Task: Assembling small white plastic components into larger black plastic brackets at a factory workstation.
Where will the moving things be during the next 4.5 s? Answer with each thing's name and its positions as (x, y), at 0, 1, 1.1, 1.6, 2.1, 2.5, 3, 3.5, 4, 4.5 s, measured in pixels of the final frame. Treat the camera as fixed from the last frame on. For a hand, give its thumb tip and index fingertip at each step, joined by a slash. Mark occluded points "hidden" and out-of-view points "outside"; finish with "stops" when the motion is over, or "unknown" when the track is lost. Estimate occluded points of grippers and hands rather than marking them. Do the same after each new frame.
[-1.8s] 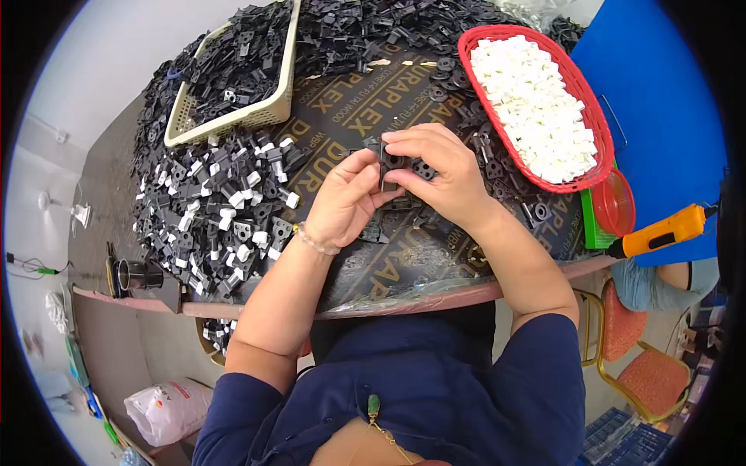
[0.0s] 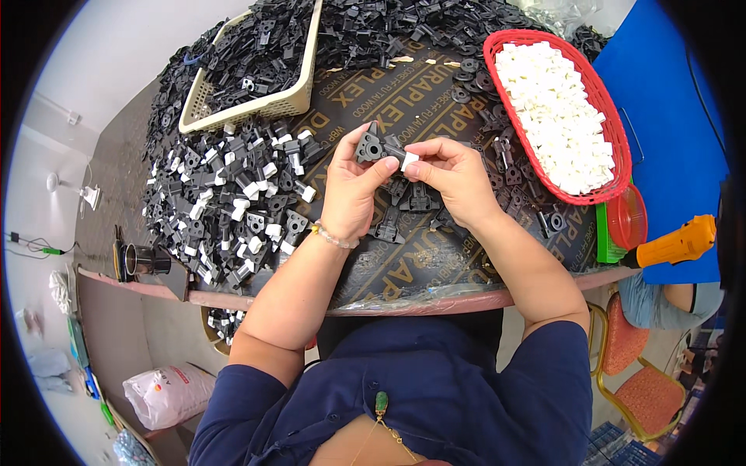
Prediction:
black bracket half: hidden hidden hidden (396, 161) (384, 145) (390, 154) (395, 154) (407, 159) (401, 147) (370, 146)
black bracket half: hidden hidden hidden (443, 141) (401, 161) (403, 162) (404, 156) (411, 157) (403, 146) (371, 145)
left hand: (392, 159)/(374, 124) (326, 137)/(351, 125) (331, 137)/(348, 124) (387, 174)/(399, 148) (376, 147)/(386, 128) (388, 155)/(393, 132) (387, 161)/(390, 146) (405, 173)/(408, 154) (394, 165)/(394, 155) (380, 155)/(368, 123)
right hand: (409, 168)/(406, 151) (227, 180)/(225, 130) (288, 154)/(284, 128) (448, 150)/(441, 130) (410, 168)/(402, 147) (408, 174)/(405, 151) (410, 162)/(412, 133) (419, 156)/(420, 142) (497, 110)/(501, 97) (513, 114)/(511, 96)

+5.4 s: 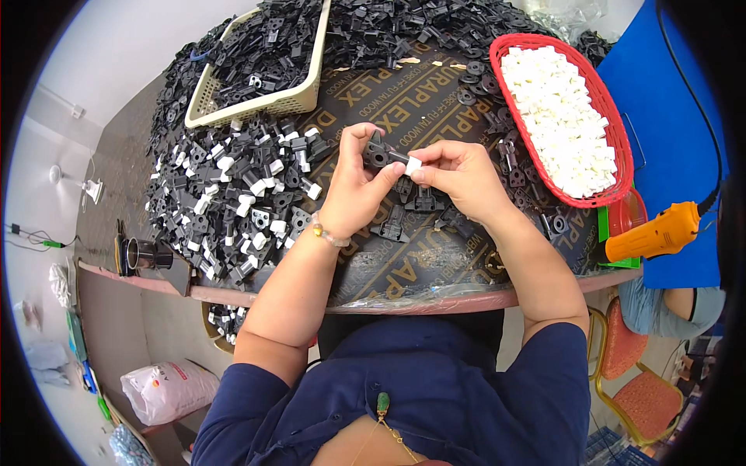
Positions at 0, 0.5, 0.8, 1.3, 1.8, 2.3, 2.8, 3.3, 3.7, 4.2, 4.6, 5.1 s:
black bracket half: (381, 154) (348, 127) hidden hidden hidden hidden hidden hidden hidden hidden hidden hidden
black bracket half: (382, 153) (350, 127) hidden hidden hidden hidden hidden hidden hidden hidden hidden hidden
small white plastic cap: (413, 167) (346, 153) hidden hidden hidden hidden hidden hidden hidden hidden hidden hidden
black bracket half: hidden hidden hidden (393, 64) (409, 153) (386, 143) (402, 150) (394, 149) (408, 151) (415, 158) (414, 155) (386, 144)
black bracket half: hidden hidden hidden hidden hidden (453, 176) (418, 140) (420, 149) (416, 150) (419, 157) (417, 154) (388, 144)
left hand: (400, 165)/(375, 130) (331, 129)/(364, 117) (317, 133)/(356, 120) (328, 131)/(359, 122) (407, 163)/(404, 134) (381, 141)/(380, 129) (408, 166)/(401, 135) (390, 153)/(391, 133) (401, 164)/(407, 139) (408, 172)/(410, 164) (409, 168)/(410, 158) (392, 156)/(384, 123)
right hand: (416, 174)/(410, 155) (338, 170)/(338, 111) (213, 150)/(220, 92) (397, 79)/(392, 50) (413, 178)/(409, 139) (451, 187)/(456, 168) (426, 151)/(423, 136) (422, 158)/(424, 130) (419, 164)/(424, 134) (424, 164)/(426, 155) (483, 121)/(486, 115) (565, 136)/(565, 127)

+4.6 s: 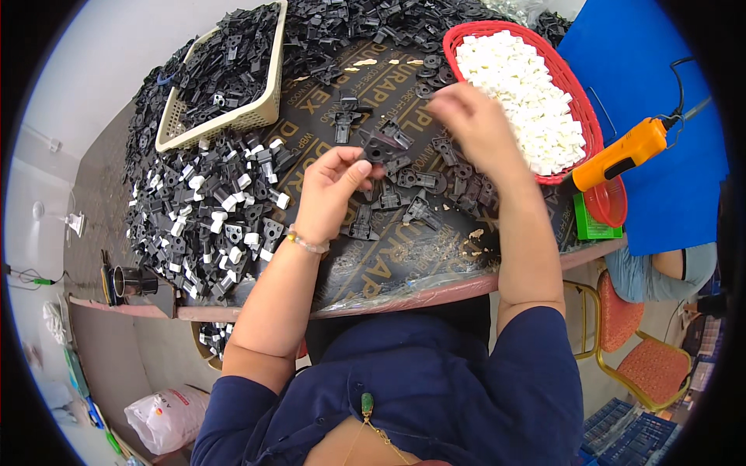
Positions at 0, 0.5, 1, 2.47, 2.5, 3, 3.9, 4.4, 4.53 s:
black bracket half: (377, 153) (348, 145) (350, 153) hidden hidden hidden hidden hidden hidden
black bracket half: (379, 151) (349, 145) (352, 152) hidden hidden hidden hidden hidden hidden
black bracket half: hidden hidden hidden hidden hidden hidden (427, 170) (385, 161) (370, 168)
left hand: (372, 166)/(373, 156) (354, 156)/(345, 125) (345, 152)/(329, 136) (294, 139)/(326, 132) (296, 139)/(328, 132) (315, 139)/(318, 128) (350, 157)/(343, 124) (363, 160)/(356, 140) (357, 159)/(352, 138)
right hand: (441, 111)/(444, 105) (531, 118)/(530, 109) (388, 146)/(394, 133) (318, 36)/(321, 18) (323, 46)/(324, 28) (343, 90)/(348, 82) (426, 178)/(431, 165) (391, 170)/(385, 148) (380, 183)/(372, 153)

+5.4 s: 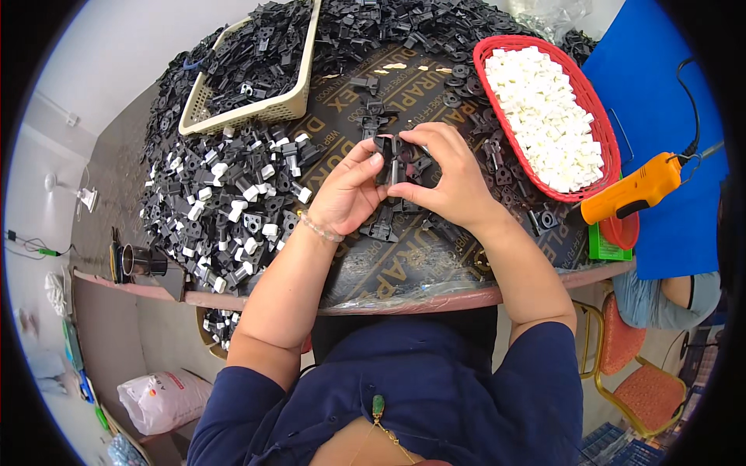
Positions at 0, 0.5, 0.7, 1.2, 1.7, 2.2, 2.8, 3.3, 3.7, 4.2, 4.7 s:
black bracket half: (381, 157) (396, 160) (410, 162) (407, 158) (365, 137) (370, 150) (370, 154) (371, 157) (404, 163) hidden hidden
black bracket half: (395, 160) (401, 159) (413, 161) (409, 157) (367, 136) (371, 149) (372, 154) (372, 158) (406, 163) hidden hidden
small white plastic cap: hidden hidden hidden hidden hidden (413, 152) (406, 158) (405, 160) (409, 191) hidden hidden
left hand: (377, 155)/(387, 141) (398, 172)/(407, 148) (402, 178)/(410, 161) (394, 174)/(398, 160) (367, 155)/(368, 142) (380, 162)/(355, 128) (385, 162)/(357, 135) (390, 165)/(359, 139) (388, 163)/(406, 146) (354, 138)/(379, 135) (395, 239)/(390, 209)
right hand: (397, 192)/(407, 135) (400, 184)/(409, 138) (414, 168)/(412, 142) (449, 143)/(450, 129) (550, 159)/(554, 153) (414, 161)/(413, 154) (401, 169)/(398, 169) (401, 172)/(400, 172) (400, 209)/(398, 140) (216, 171)/(191, 108) (256, 185)/(211, 126)

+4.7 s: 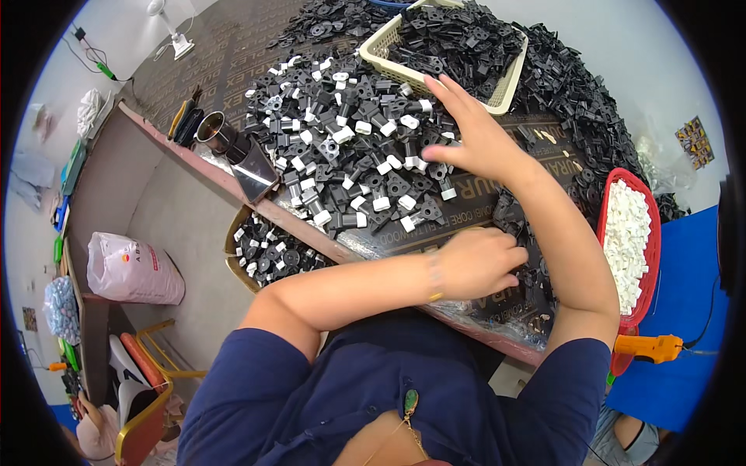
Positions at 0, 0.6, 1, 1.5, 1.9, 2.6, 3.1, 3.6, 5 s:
pile of black brackets with white caps: (344, 140) (331, 130) stops
black bracket half: hidden hidden hidden hidden (518, 180) (507, 195) (522, 199) (531, 218) (539, 225)
black bracket half: hidden hidden hidden hidden hidden (558, 227) (548, 216) (548, 224) (541, 227)
right hand: (428, 159)/(428, 82) (408, 193)/(381, 117) (412, 196)/(388, 121) (536, 191)/(542, 171) (513, 192)/(524, 165) (561, 234)/(568, 218) (554, 236)/(555, 226) (547, 232)/(558, 214) (550, 232)/(551, 222)

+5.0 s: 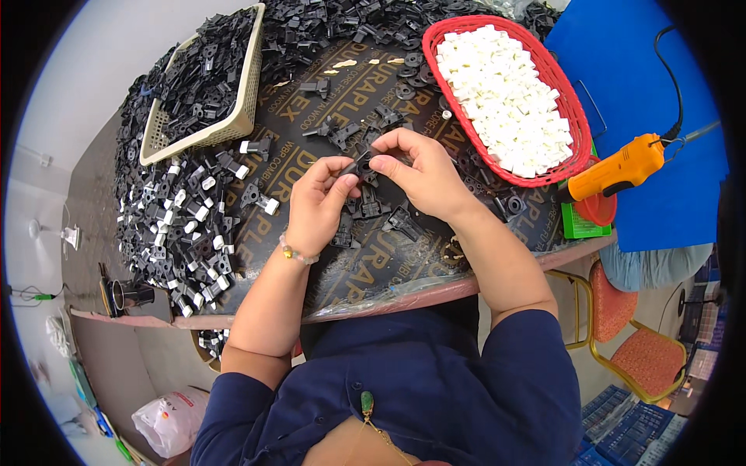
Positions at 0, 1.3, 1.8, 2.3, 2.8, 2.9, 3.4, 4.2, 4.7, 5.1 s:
black bracket half: (362, 167) (332, 161) (319, 133) hidden hidden hidden hidden hidden hidden hidden
black bracket half: (366, 165) (333, 159) (321, 132) hidden hidden hidden hidden hidden hidden hidden
small white plastic cap: hidden (365, 166) (331, 158) hidden hidden hidden hidden hidden hidden hidden
black bracket half: (316, 87) (316, 87) (316, 87) (316, 87) (322, 107) (337, 127) (322, 145) (353, 163) (370, 168) (367, 168)
black bracket half: hidden hidden hidden hidden hidden hidden (417, 142) (362, 162) (373, 166) (370, 167)
left hand: (353, 178)/(352, 164) (348, 168)/(316, 146) (300, 144)/(327, 136) (252, 151)/(284, 136) (286, 145)/(282, 129) (325, 154)/(309, 123) (329, 156)/(319, 138) (349, 168)/(353, 148) (367, 186)/(359, 171) (362, 182)/(361, 174)
right hand: (374, 165)/(374, 151) (364, 172)/(364, 156) (316, 178)/(309, 115) (151, 185)/(152, 127) (331, 113)/(326, 99) (337, 133)/(334, 119) (438, 179)/(446, 164) (369, 172)/(367, 144) (379, 168)/(378, 151) (418, 133)/(419, 120)

